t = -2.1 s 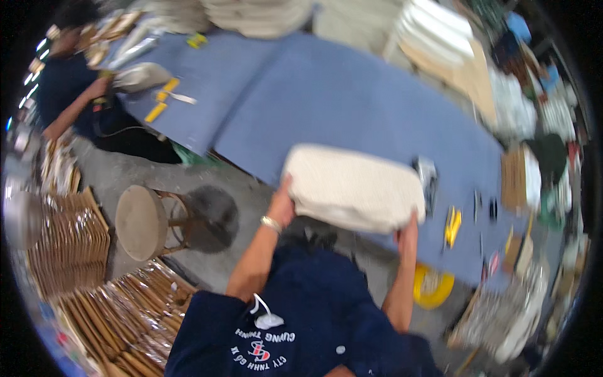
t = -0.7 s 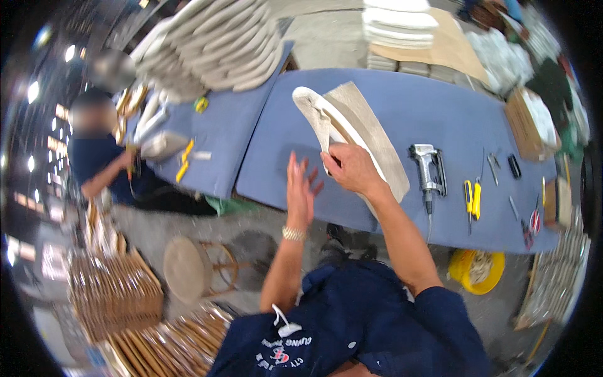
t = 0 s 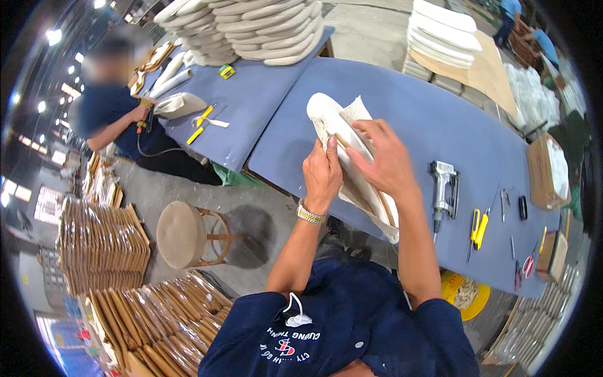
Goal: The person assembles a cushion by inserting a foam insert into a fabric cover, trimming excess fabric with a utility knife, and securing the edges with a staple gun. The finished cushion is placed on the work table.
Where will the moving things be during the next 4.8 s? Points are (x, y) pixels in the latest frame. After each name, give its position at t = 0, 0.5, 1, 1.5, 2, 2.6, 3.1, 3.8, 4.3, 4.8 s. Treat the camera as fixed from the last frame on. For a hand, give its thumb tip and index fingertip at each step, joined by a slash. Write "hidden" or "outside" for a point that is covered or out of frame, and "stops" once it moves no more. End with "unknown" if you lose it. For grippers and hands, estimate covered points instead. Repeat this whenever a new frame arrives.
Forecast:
beige fabric-covered cushion: (351, 165) (373, 162) (387, 169) (394, 169) (387, 168) (389, 170) (398, 174) (353, 180) (373, 164) (387, 180)
yellow utility knife: (482, 229) (482, 229) (482, 229) (482, 229) (482, 229) (482, 229) (482, 229) (482, 229) (490, 227) (422, 205)
left hand: (333, 140)/(330, 140) (346, 132)/(344, 119) (370, 134)/(371, 124) (378, 140)/(381, 135) (370, 154)/(365, 163) (380, 161)/(375, 164) (379, 131)/(382, 114) (296, 173)/(291, 151) (362, 215)/(346, 191) (359, 223)/(362, 218)
right hand: (354, 148)/(357, 132) (382, 133)/(384, 133) (388, 134)/(396, 126) (406, 128)/(408, 128) (392, 147)/(400, 141) (400, 145)/(401, 147) (403, 157)/(406, 157) (475, 234)/(481, 231) (488, 237)/(492, 235) (433, 224)/(438, 206)

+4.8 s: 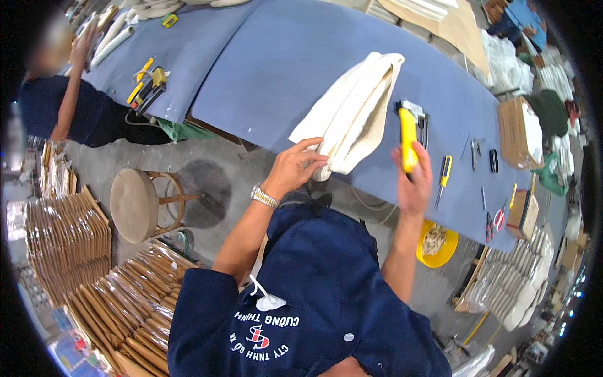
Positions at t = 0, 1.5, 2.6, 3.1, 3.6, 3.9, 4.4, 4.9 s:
beige fabric-covered cushion: (351, 113) (328, 91) (332, 90) (328, 88) (331, 92) (332, 90) (329, 89) (325, 89)
yellow utility knife: (408, 138) (245, 13) (296, 75) (310, 76) (316, 84) (316, 80) (322, 81) (325, 88)
left hand: (321, 163)/(325, 158) (295, 147)/(291, 145) (296, 153)/(291, 150) (291, 150)/(287, 148) (290, 152)/(284, 151) (290, 151)/(286, 149) (287, 148)/(283, 148) (292, 166)/(292, 140)
right hand: (408, 163)/(414, 144) (373, 103)/(370, 88) (320, 90)/(319, 89) (328, 91)/(317, 90) (332, 96)/(325, 97) (335, 89)/(327, 93) (336, 81)/(327, 84) (340, 84)/(327, 85)

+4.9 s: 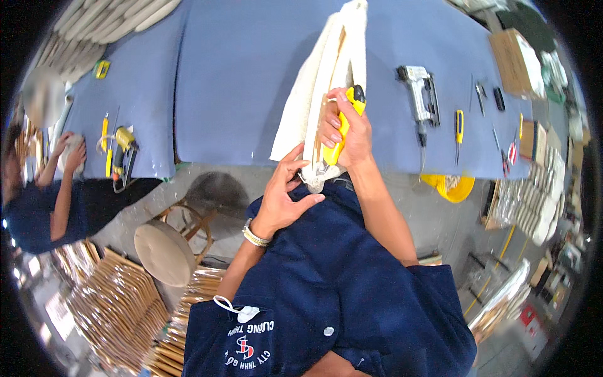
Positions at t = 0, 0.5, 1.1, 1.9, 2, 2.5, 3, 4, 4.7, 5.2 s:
beige fabric-covered cushion: (322, 92) (324, 97) (337, 97) (344, 98) (340, 99) (358, 109) (367, 99) (359, 125) (356, 117) (359, 108)
yellow utility knife: (343, 124) (451, 116) (445, 127) stops
left hand: (320, 195)/(309, 167) (311, 182)/(284, 165) (324, 193)/(301, 177) (336, 185)/(318, 166) (331, 189)/(312, 171) (352, 117)/(347, 95) (371, 54)/(377, 36) (387, 51)/(380, 46) (387, 53)/(382, 44) (368, 55)/(371, 45)
right hand: (344, 91)/(329, 95) (439, 110)/(445, 107) (365, 51)/(377, 33) (371, 39)/(377, 48) (372, 36)/(371, 46) (379, 62)/(370, 64) (382, 51)/(384, 55) (389, 51)/(391, 58) (394, 54)/(393, 54) (376, 58)/(377, 56)

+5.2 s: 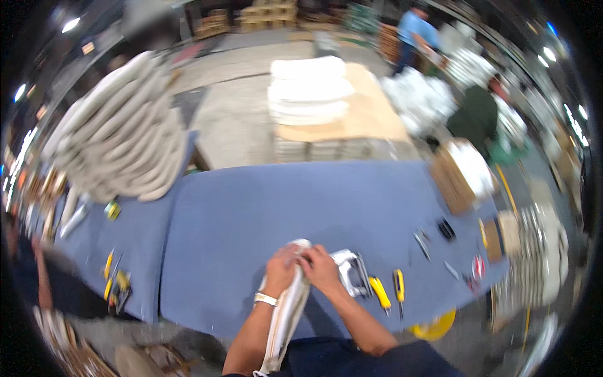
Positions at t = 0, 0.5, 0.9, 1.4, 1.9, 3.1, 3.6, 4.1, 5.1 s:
yellow utility knife: (380, 293) (380, 293) (380, 293) (380, 293) (380, 293) (380, 301) (349, 286) (328, 281) (302, 287)
right hand: (300, 260)/(304, 256) (302, 260)/(305, 257) (302, 249)/(306, 249) (388, 286)/(391, 283) (395, 294)/(402, 288) (377, 300)/(384, 288) (339, 281)/(341, 278) (315, 265)/(314, 261) (295, 272)/(297, 270)

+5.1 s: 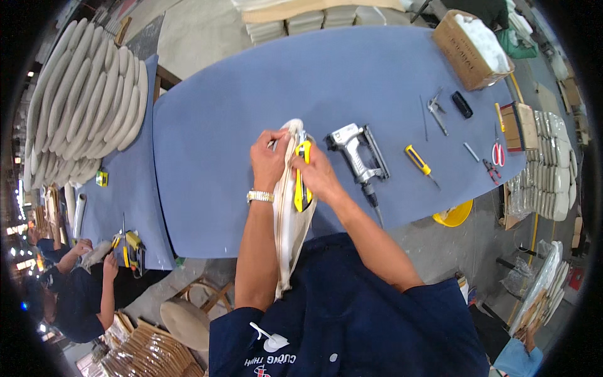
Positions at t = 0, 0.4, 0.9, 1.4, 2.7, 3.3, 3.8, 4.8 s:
beige fabric-covered cushion: (292, 207) (293, 205) (293, 207) (290, 207) (286, 204) (284, 203) (287, 206) (286, 190)
yellow utility knife: (302, 174) (303, 173) (304, 173) (299, 177) (279, 149) (281, 149) (288, 153) (394, 166)
left hand: (286, 135)/(283, 135) (288, 134)/(287, 135) (288, 134)/(287, 134) (282, 130)/(282, 132) (279, 155)/(273, 142) (283, 155)/(274, 142) (290, 161)/(281, 150) (356, 163)/(351, 132)
right hand: (292, 158)/(295, 156) (293, 157)/(294, 160) (291, 159)/(292, 163) (291, 162)/(290, 163) (293, 142)/(300, 143) (294, 141)/(300, 144) (301, 143)/(307, 147) (383, 166)/(386, 164)

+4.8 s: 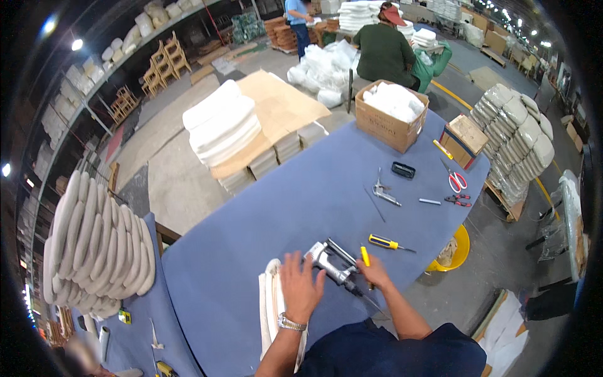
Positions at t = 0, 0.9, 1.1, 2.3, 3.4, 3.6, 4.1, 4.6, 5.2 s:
beige fabric-covered cushion: (276, 311) (198, 317) (203, 319) (254, 340) (265, 325) (256, 320) (266, 321) (281, 330) (282, 330)
left hand: (322, 274)/(308, 254) (203, 341)/(156, 324) (219, 338)/(175, 325) outside/(219, 373) (265, 316)/(248, 301) (224, 328)/(216, 323) (234, 352)/(244, 346) (244, 358)/(251, 356) (236, 363)/(240, 362)
right hand: (355, 263)/(359, 259) (297, 288)/(295, 277) (252, 284)/(249, 268) (297, 263)/(296, 270) (306, 264)/(299, 273) (300, 271)/(297, 276) (308, 294)/(306, 299) (332, 322)/(335, 327) (373, 262)/(376, 257)

